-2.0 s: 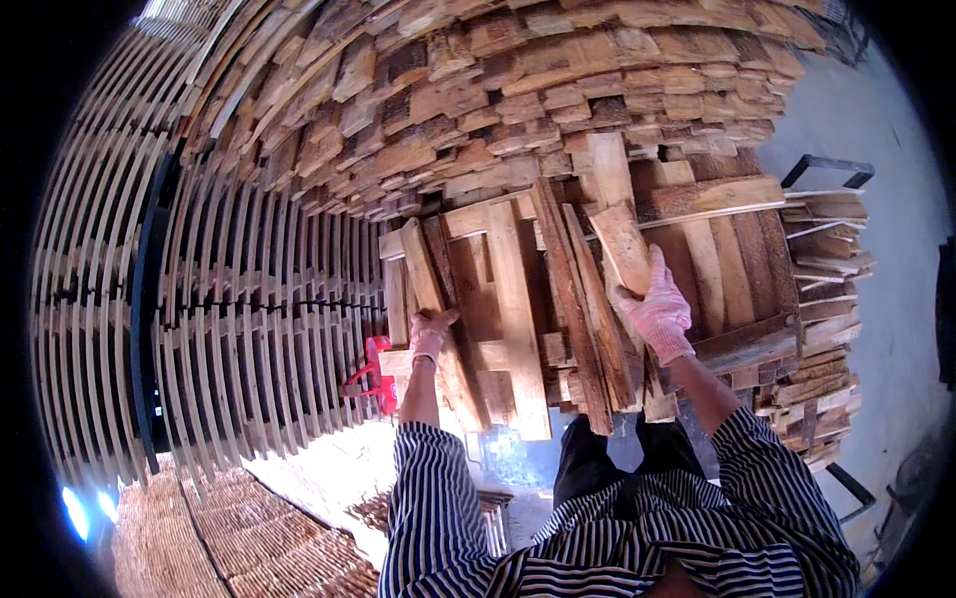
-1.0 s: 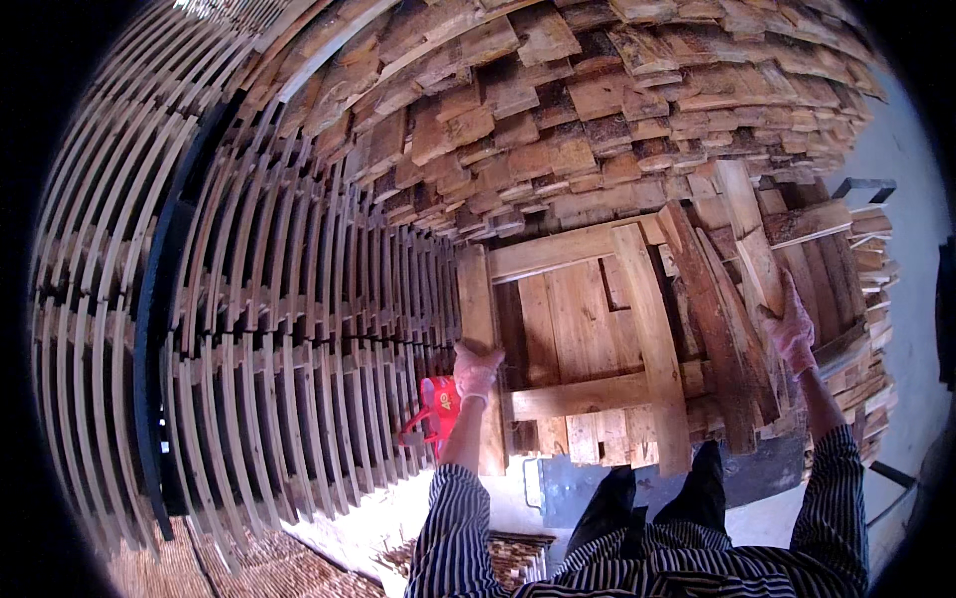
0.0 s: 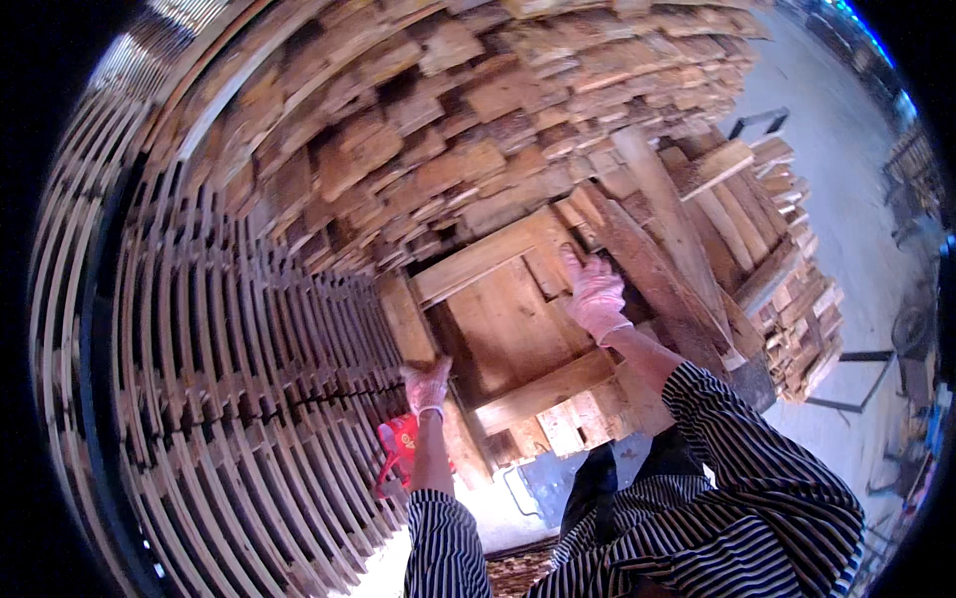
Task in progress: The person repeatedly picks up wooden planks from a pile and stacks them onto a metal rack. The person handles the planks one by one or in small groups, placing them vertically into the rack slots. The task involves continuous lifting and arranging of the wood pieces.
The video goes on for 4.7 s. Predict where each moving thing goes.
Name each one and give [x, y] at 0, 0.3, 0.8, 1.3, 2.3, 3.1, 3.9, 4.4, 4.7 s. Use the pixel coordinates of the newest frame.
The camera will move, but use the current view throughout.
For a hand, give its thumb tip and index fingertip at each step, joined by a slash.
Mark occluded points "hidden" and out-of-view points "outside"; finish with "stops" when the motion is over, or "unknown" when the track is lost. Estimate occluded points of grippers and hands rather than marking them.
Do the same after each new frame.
long tan plank: [597, 317] [523, 332] [458, 367] stops
dark bark-edged plank: [650, 277] [650, 277] [650, 277] [577, 305] hidden hidden hidden hidden hidden
smooth pale brown plank: [657, 284] [657, 284] [657, 284] [657, 284] [497, 370] stops
long pale plank: [672, 232] [672, 232] [672, 232] [672, 232] [672, 232] [524, 336] [528, 361] stops
short tapered plank: hidden hidden hidden hidden hidden [711, 301] [560, 305] [506, 299] [500, 306]
right hand: [564, 298]/[570, 247] [498, 323]/[494, 283] [554, 291]/[552, 250] [551, 299]/[556, 270] [480, 372]/[485, 333] [516, 343]/[531, 308] [528, 281]/[542, 238] [510, 283]/[521, 252] [503, 321]/[528, 294]

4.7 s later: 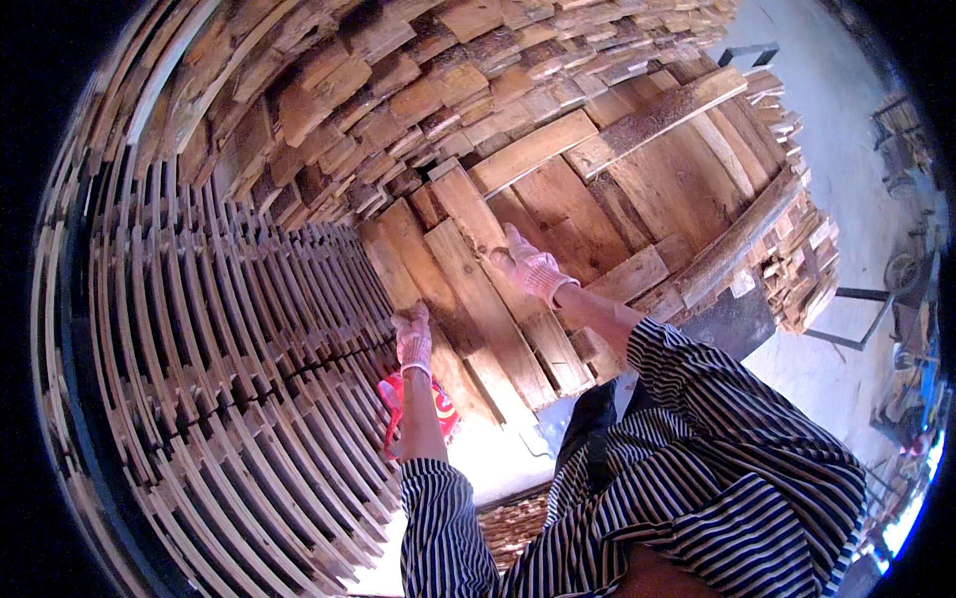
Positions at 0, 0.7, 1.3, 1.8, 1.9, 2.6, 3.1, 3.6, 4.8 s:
long curved plank: hidden hidden hidden [799, 198] [799, 198] [801, 197] [828, 237] [828, 262] [845, 254]
short brown planks: hidden hidden hidden hidden hidden hidden hidden [780, 237] [802, 268]
left hand: [421, 306]/[402, 312] [400, 326]/[389, 315] [580, 271]/[549, 241] [784, 312]/[772, 294] [779, 289]/[767, 278] [766, 228]/[754, 225] [791, 243]/[779, 241] [780, 238]/[771, 246] [812, 278]/[794, 271]
right hand: [490, 255]/[514, 224] [472, 252]/[493, 223] [572, 367]/[551, 343] [796, 278]/[799, 276] [804, 271]/[809, 269] [785, 298]/[783, 286] [811, 245]/[811, 249] [810, 326]/[819, 322] [815, 281]/[800, 284]

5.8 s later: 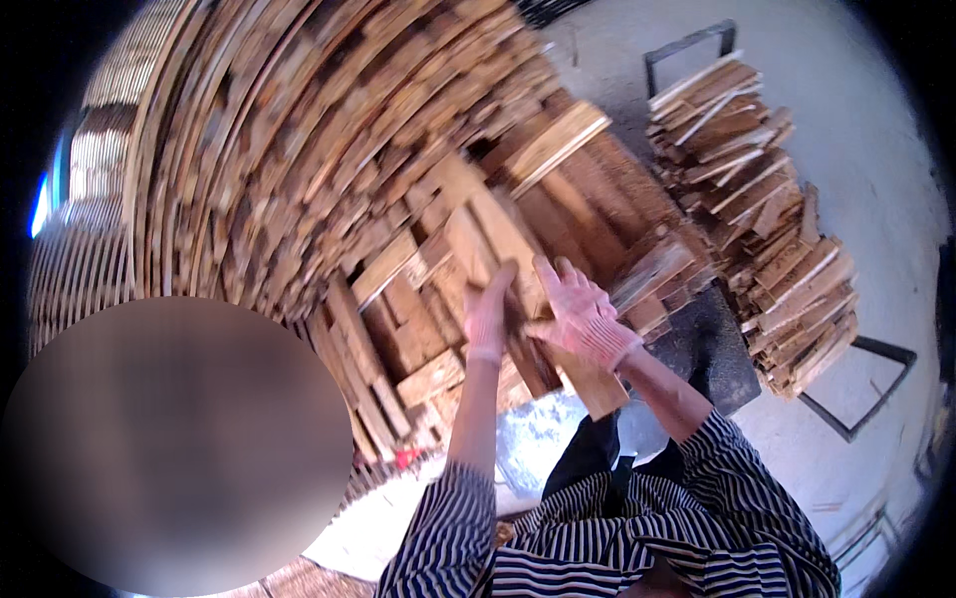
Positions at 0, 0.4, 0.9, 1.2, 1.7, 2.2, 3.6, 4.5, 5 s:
long curved plank: [535, 292] [532, 269] hidden hidden hidden hidden [515, 272] stops
short brown planks: [493, 292] [473, 291] hidden hidden hidden hidden hidden [462, 288] [462, 288]
long whitish plank: [821, 283] [821, 283] [821, 283] [821, 283] [827, 286] [812, 316] [530, 228] [580, 223] [580, 223]
short flat brown board: hidden hidden [772, 264] [772, 264] [794, 277] [788, 295] [438, 301] [429, 315] [362, 376]
wide tan plank: hidden hidden [808, 270] [808, 270] [820, 279] [813, 298] [476, 290] [463, 297] [463, 314]
left hand: [509, 270]/[504, 268] [493, 280]/[462, 263] [749, 332]/[736, 314] [753, 278]/[736, 290] [788, 301]/[780, 313] [782, 321]/[776, 326] [474, 347]/[468, 332] [438, 320]/[431, 308] [364, 384]/[368, 378]
right hand: [533, 336]/[550, 265] [570, 384]/[582, 336] [755, 363]/[760, 366] [785, 315]/[793, 328] [816, 308]/[803, 316] [801, 335]/[787, 339] [542, 285]/[564, 227] [489, 320]/[482, 275] [452, 345]/[458, 303]

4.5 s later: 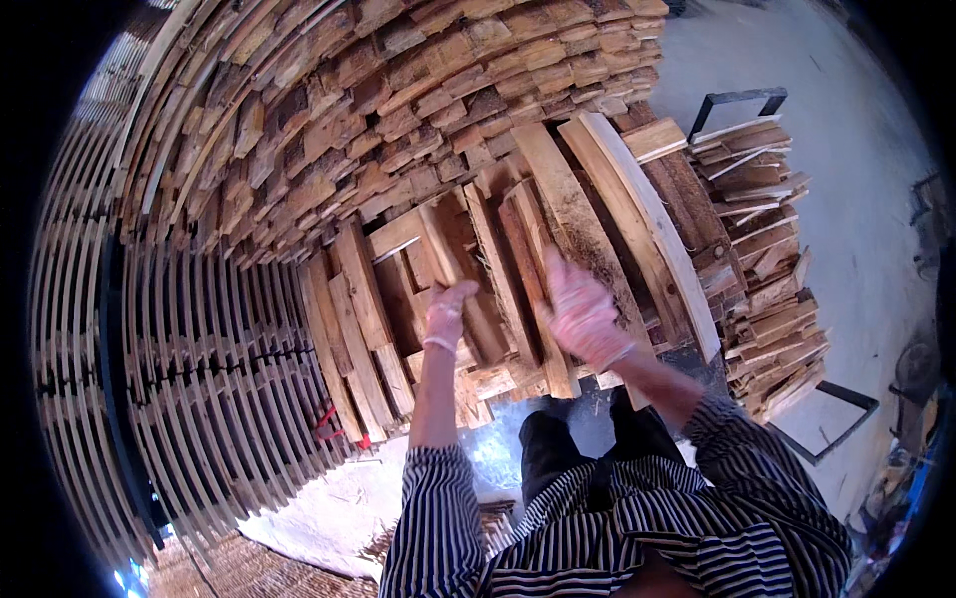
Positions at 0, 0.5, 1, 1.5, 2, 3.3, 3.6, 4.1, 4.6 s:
short flat brown board: [460, 284] [360, 341] [350, 336] [356, 335] [350, 335] [358, 330] [373, 325] stops
wide tan plank: [500, 272] [509, 290] [499, 300] [397, 297] [346, 315] [346, 315] [375, 300] [402, 293] [404, 290]
left hand: [470, 291]/[460, 277] [358, 350]/[364, 345] [347, 336]/[356, 325] [353, 336]/[363, 326] [347, 335]/[359, 325] [358, 333]/[373, 323] [364, 317]/[382, 308] [357, 310]/[376, 305] [355, 314]/[359, 308]
right hand: [548, 300]/[556, 251] [484, 321]/[505, 276] [495, 303]/[522, 258] [429, 299]/[444, 255] [527, 240]/[557, 206] [363, 360]/[376, 312] [401, 333]/[414, 291] [424, 307]/[429, 268] [580, 253]/[599, 213]

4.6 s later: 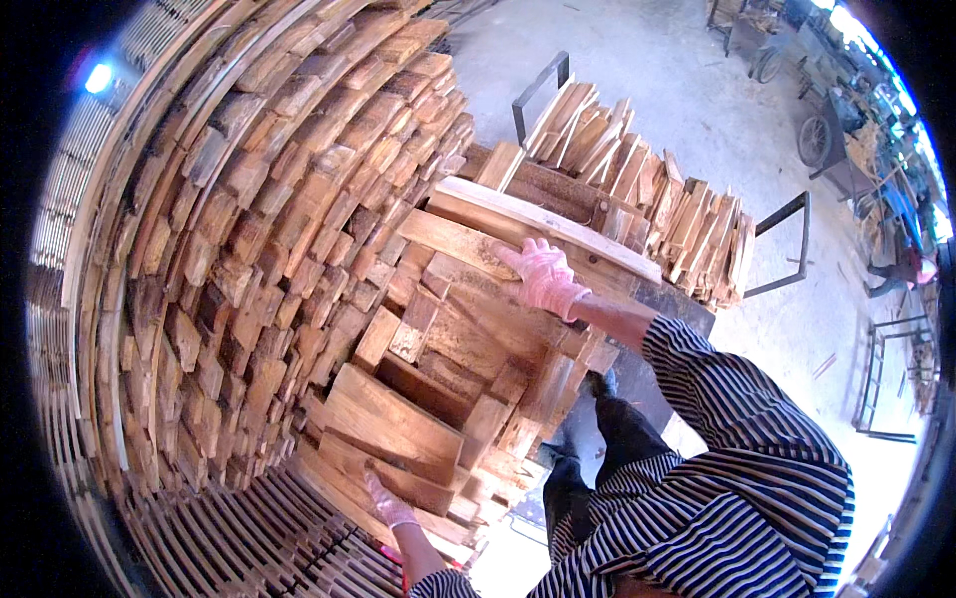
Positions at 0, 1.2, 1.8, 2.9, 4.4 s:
long curved plank: [515, 265] [528, 267] [528, 267] [528, 267] [538, 211]
long whitish plank: [550, 227] [558, 209] [446, 403] [442, 409] [432, 408]
short flat brown board: [385, 472] [392, 475] [394, 460] [402, 461] hidden
left hand: [366, 471]/[365, 466] [370, 487]/[365, 474] [373, 466]/[371, 461] [365, 505]/[349, 496] [454, 356]/[409, 360]
right hand: [508, 290]/[500, 251] [560, 230]/[560, 199] [438, 402]/[452, 389] [430, 397]/[448, 366] [551, 242]/[549, 203]

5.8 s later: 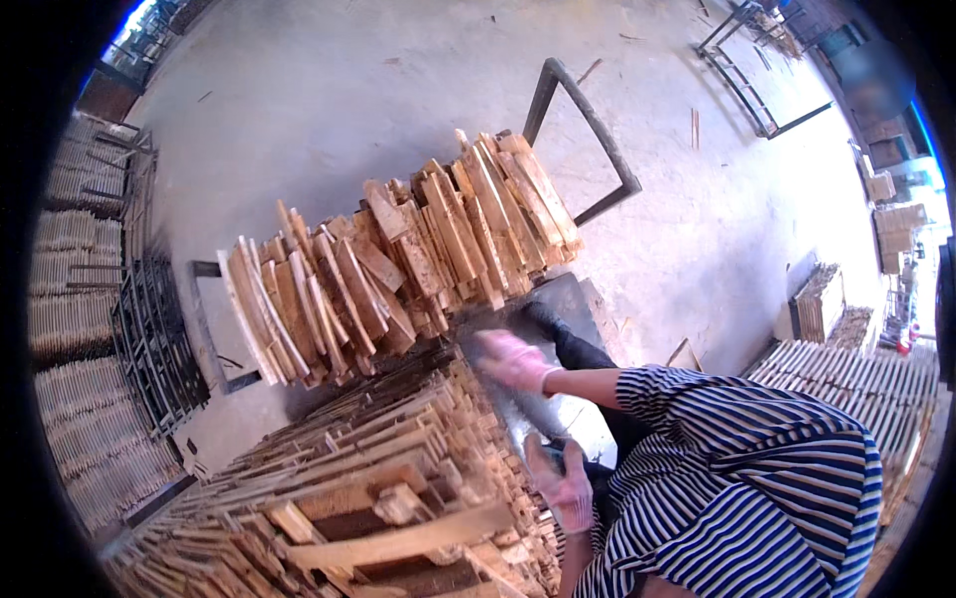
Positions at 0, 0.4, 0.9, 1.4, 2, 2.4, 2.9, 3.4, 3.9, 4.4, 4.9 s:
bundle of rough planks: [478, 224] [478, 224] [500, 228] [504, 229] [514, 228] [527, 270] [494, 278] [382, 469] outside outside outside
left hand: [567, 450]/[530, 445] [516, 322]/[517, 330] [485, 291]/[503, 291] [497, 275]/[523, 272] [527, 257]/[524, 263] [565, 339]/[553, 349] [571, 328]/[538, 343] [401, 463]/[397, 431] outside outside outside
right hand: [472, 371]/[474, 338] [547, 282]/[563, 277] [521, 261]/[538, 259] [509, 203]/[514, 216] [512, 235]/[510, 228] [542, 315]/[539, 315] [505, 301]/[501, 305] [458, 473]/[386, 406] outside outside outside

